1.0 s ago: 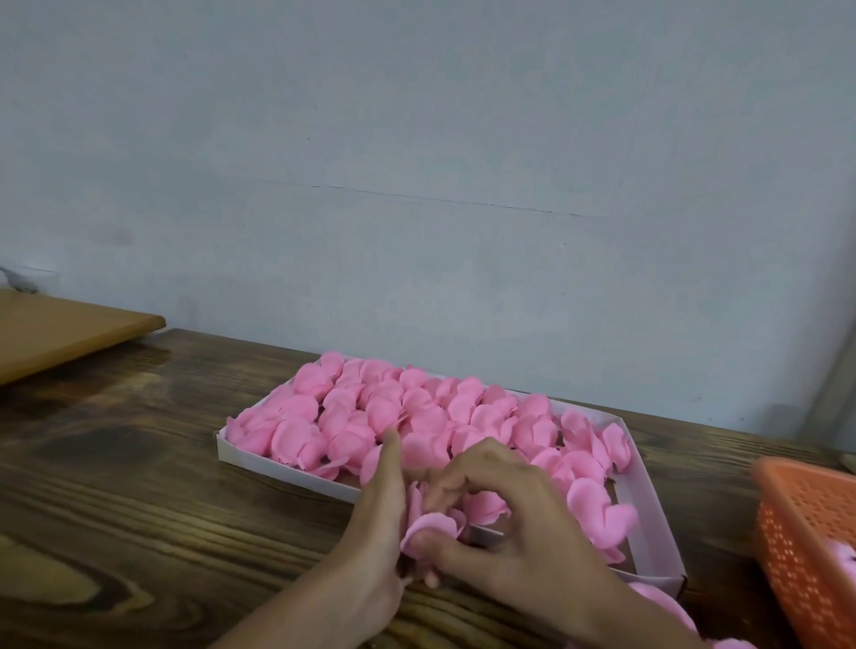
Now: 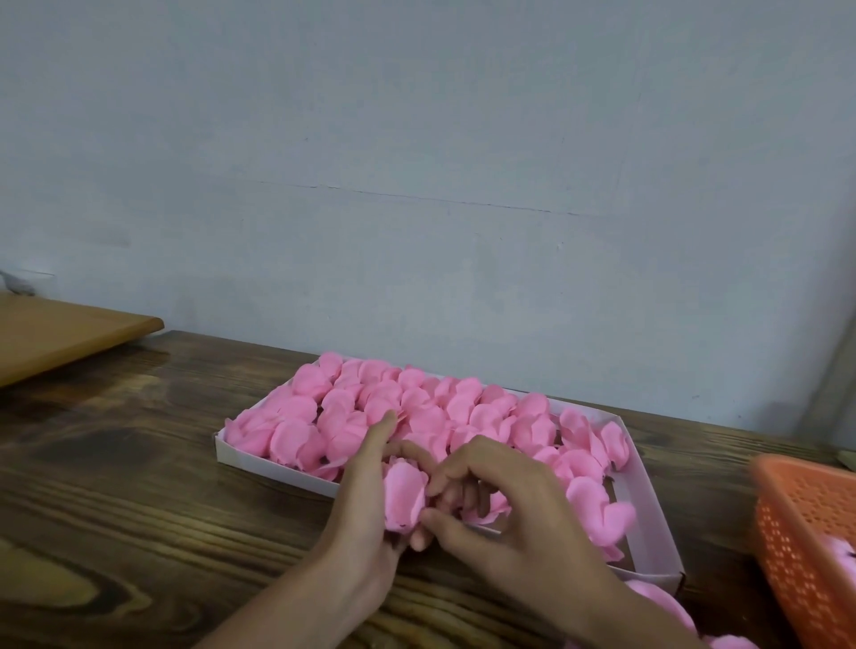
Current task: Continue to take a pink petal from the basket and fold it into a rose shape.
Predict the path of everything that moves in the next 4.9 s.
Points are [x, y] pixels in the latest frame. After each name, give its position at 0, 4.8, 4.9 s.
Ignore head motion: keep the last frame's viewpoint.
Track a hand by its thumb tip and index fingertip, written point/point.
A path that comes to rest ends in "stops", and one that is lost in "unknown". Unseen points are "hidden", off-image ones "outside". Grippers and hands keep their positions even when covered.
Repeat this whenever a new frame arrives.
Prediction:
pink rose bud: [404, 495] [413, 479] [411, 476]
right hand: [427, 517]/[435, 504] [435, 496]/[443, 483] [435, 491]/[440, 477]

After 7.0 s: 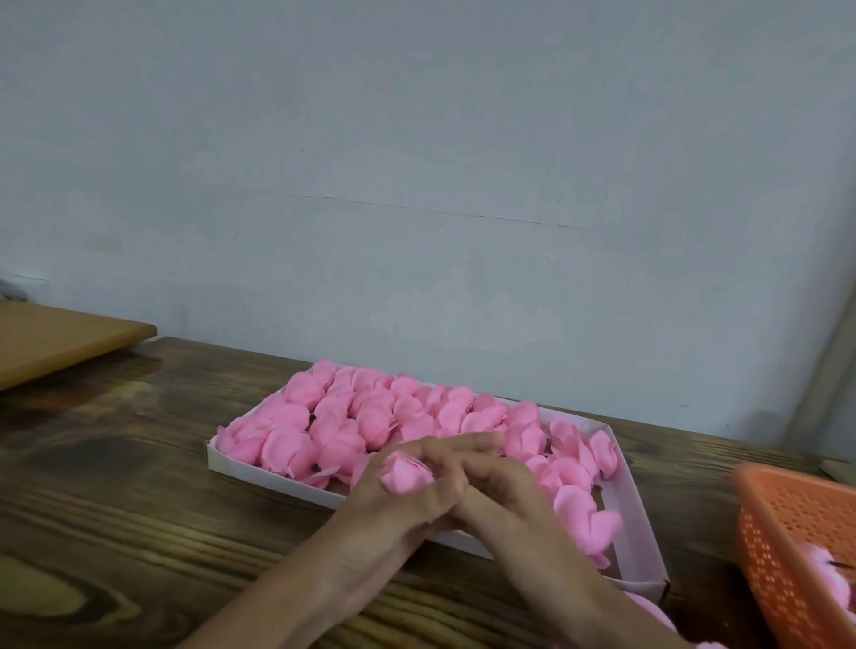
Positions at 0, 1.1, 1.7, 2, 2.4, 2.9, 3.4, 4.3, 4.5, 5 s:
pink rose bud: [404, 474] [393, 478] [510, 604] [519, 626] [474, 543] [388, 474] [369, 460] [362, 452] [359, 450] [352, 419]
pink lobed petal piece: hidden hidden hidden outside [522, 623] [438, 475] [444, 459] [443, 464] [445, 467] [440, 459]
right hand: [428, 485]/[401, 474] [413, 506]/[392, 459] [598, 324]/[581, 353] [587, 325]/[565, 349] [565, 292]/[542, 316] [423, 431]/[413, 455] [438, 429]/[441, 400] [433, 435]/[441, 432] [426, 453]/[425, 447] [440, 441]/[450, 456]

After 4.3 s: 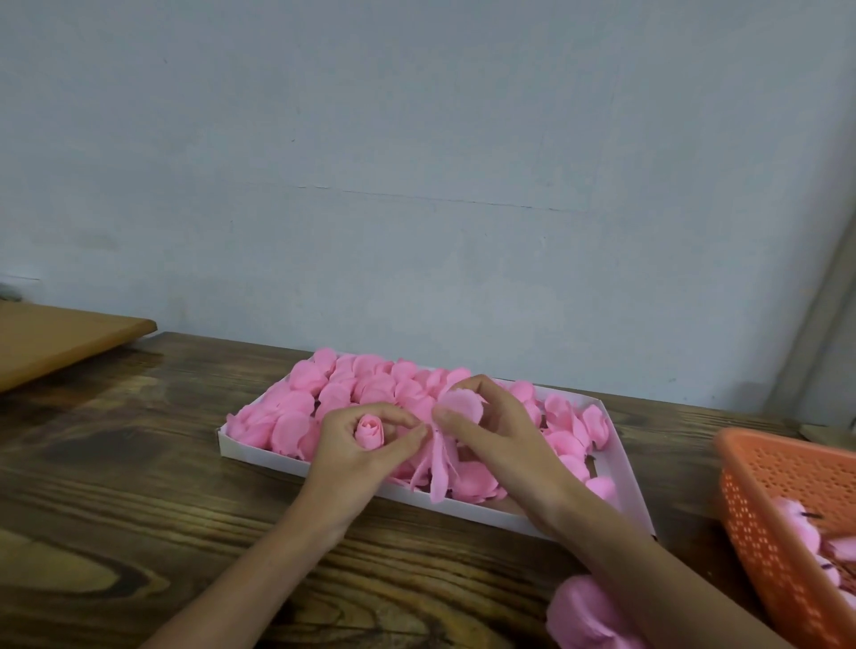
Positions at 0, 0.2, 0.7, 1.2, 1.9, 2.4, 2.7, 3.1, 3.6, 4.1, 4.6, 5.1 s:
pink rose bud: [369, 431] [366, 429] [358, 400] [394, 405] [404, 414] [404, 414] [413, 428] [455, 382] [447, 397] [438, 404] [456, 392] [434, 410]
pink lobed petal piece: [445, 439] [448, 441] [442, 435] [439, 441] [434, 451] [426, 461] [439, 465] [434, 432] [420, 421] [429, 447] [428, 433] [413, 445]
left hand: [426, 431]/[425, 423] [421, 435]/[422, 424] [376, 397]/[373, 393] [414, 409]/[443, 373] [424, 421]/[440, 411] [422, 420]/[432, 384] [413, 429]/[438, 393] [417, 411]/[413, 392] [399, 403]/[401, 396] [415, 407]/[410, 399] [418, 399]/[410, 372] [404, 398]/[404, 388]
right hand: [436, 412]/[443, 410] [430, 429]/[428, 424] [442, 418]/[451, 432] [439, 417]/[437, 443] [429, 414]/[429, 417] [426, 423]/[411, 403] [411, 451]/[410, 410] [444, 406]/[447, 374] [439, 424]/[436, 392] [431, 429]/[432, 398] [444, 411]/[449, 383] [428, 429]/[425, 396]

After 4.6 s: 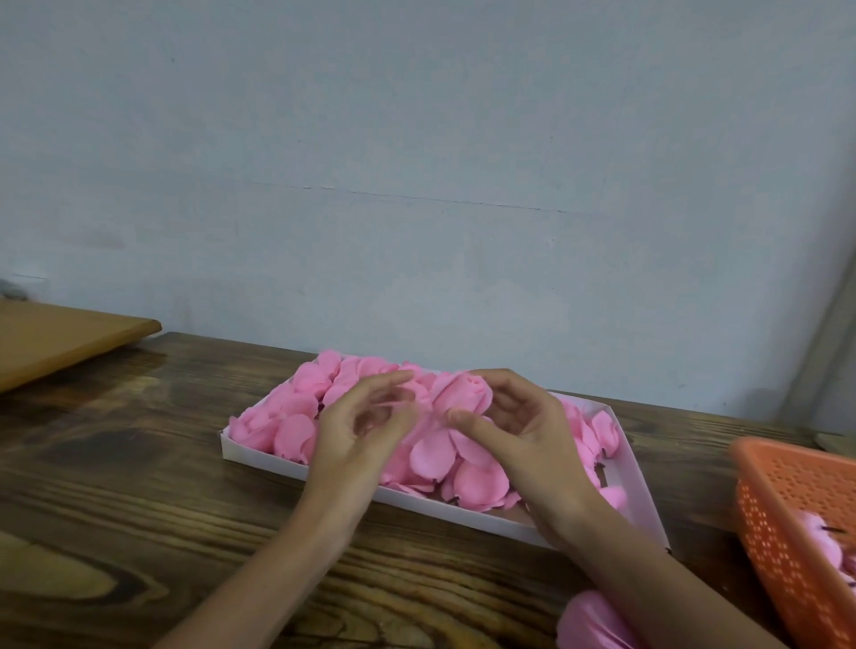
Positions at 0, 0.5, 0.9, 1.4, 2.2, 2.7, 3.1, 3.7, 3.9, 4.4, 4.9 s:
pink rose bud: [464, 397] [442, 415] [448, 414] [470, 392] [407, 454] [376, 458] [361, 452] [365, 439] [371, 439] [380, 444] [397, 454]
pink lobed petal piece: [435, 439] [419, 452] [420, 457] [443, 422] [419, 497] [389, 482] [375, 477] [383, 468] [384, 466] [399, 459] [399, 467]
left hand: [424, 404]/[417, 376] [411, 403]/[410, 392] [413, 387]/[424, 401] [413, 409]/[414, 406] [355, 392]/[415, 404] [363, 399]/[399, 409] [339, 393]/[392, 418] [344, 383]/[400, 421] [356, 384]/[405, 422] [391, 402]/[418, 405] [410, 412]/[427, 419]
right hand: [451, 416]/[456, 388] [435, 435]/[432, 401] [435, 433]/[441, 406] [459, 403]/[467, 383] [399, 476]/[399, 442] [395, 454]/[410, 441] [388, 499]/[402, 466] [388, 494]/[395, 454] [384, 479]/[392, 455] [394, 484]/[405, 455] [416, 431]/[416, 443]

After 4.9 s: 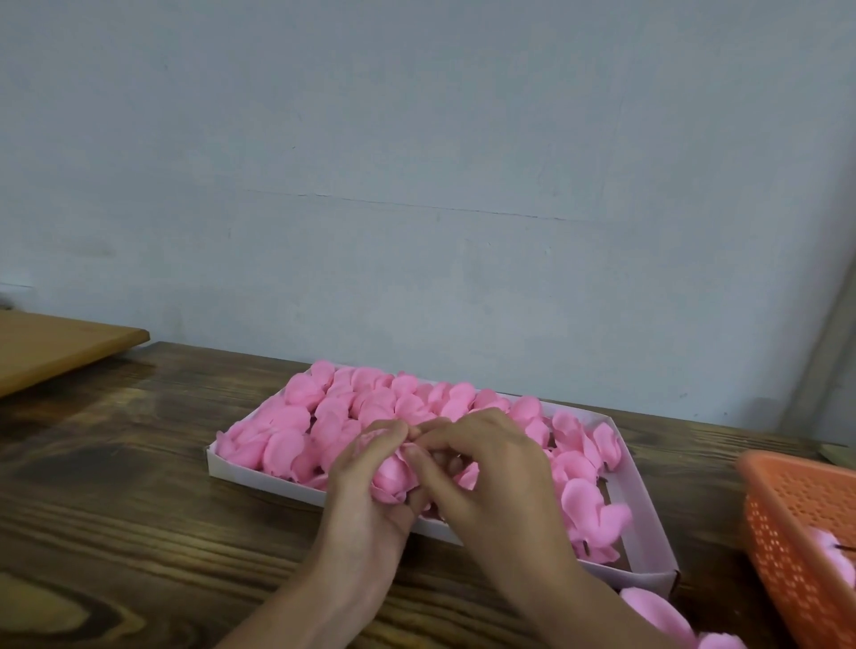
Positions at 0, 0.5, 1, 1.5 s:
pink rose bud: [391, 472] [379, 476] [392, 470] [404, 460]
left hand: [405, 427]/[422, 435] [393, 410]/[414, 436] [396, 403]/[414, 471] [436, 521]/[445, 473]
right hand: [411, 449]/[411, 461] [402, 499]/[382, 458] [392, 492]/[405, 479] [406, 471]/[401, 420]

